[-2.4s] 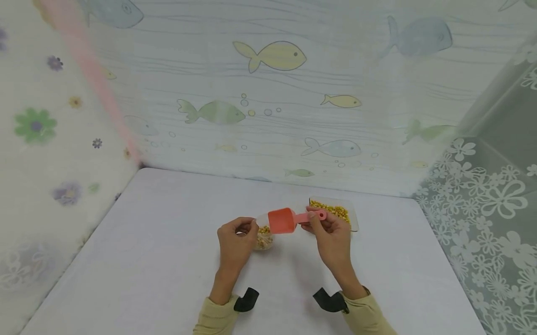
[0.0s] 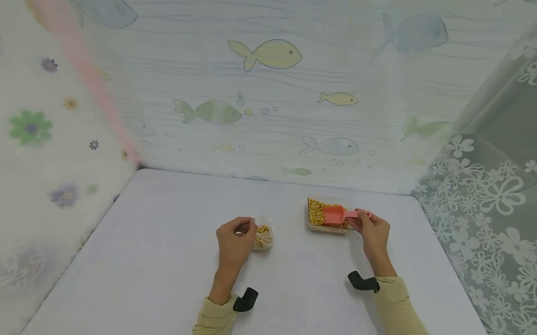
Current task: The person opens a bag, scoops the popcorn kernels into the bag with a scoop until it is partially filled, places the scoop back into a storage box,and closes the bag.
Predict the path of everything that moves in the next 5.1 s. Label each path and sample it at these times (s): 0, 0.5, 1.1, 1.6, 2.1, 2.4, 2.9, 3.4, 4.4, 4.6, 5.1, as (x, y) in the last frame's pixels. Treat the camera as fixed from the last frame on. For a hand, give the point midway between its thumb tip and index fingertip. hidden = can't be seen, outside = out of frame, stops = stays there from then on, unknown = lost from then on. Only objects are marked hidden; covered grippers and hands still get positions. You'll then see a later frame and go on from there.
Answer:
pink plastic scoop: (341, 215) (339, 215) (341, 215) (342, 216) (336, 218) (329, 221) (312, 223) (296, 221) (284, 221) stops
right hand: (354, 210) (352, 211) (356, 214) (359, 215) (355, 215) (349, 217) (333, 216) (316, 213) (301, 212) (302, 212) (297, 211)

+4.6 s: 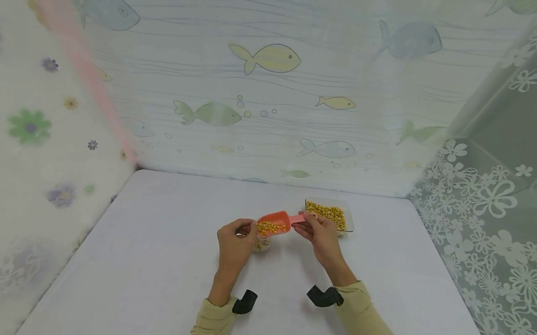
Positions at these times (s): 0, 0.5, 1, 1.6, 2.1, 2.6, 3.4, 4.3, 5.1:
pink plastic scoop: (282, 222) (280, 223) (277, 224) (275, 224) (297, 221) (344, 215) (345, 222) stops
right hand: (300, 214) (295, 212) (287, 215) (286, 216) (317, 212) (364, 212) (362, 217) (335, 212) (271, 235)

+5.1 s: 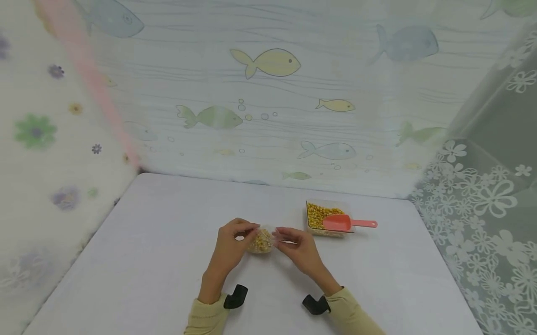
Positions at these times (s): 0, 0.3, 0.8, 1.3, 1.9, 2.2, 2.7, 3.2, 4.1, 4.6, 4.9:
clear zip bag of popcorn kernels: (261, 240) (261, 240) (282, 244) (284, 243) (285, 244) (286, 245) (290, 243) (290, 244) (293, 245) (296, 246) (297, 245)
left hand: (257, 229) (255, 228) (271, 230) (276, 227) (278, 230) (280, 230) (282, 230) (285, 230) (292, 232) stops
right hand: (272, 237) (277, 232) (296, 229) (301, 231) stops

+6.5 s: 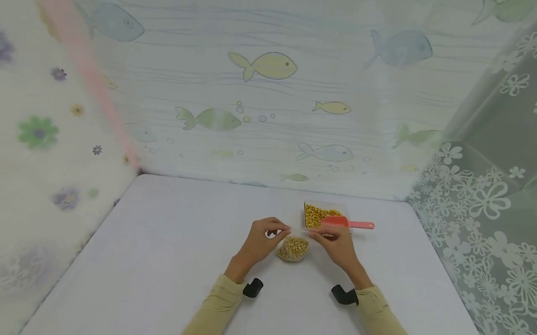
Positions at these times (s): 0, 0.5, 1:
clear zip bag of popcorn kernels: (294, 246) (304, 242) (309, 236)
left hand: (289, 232) (295, 228) (301, 220)
right hand: (308, 235) (322, 230) (325, 221)

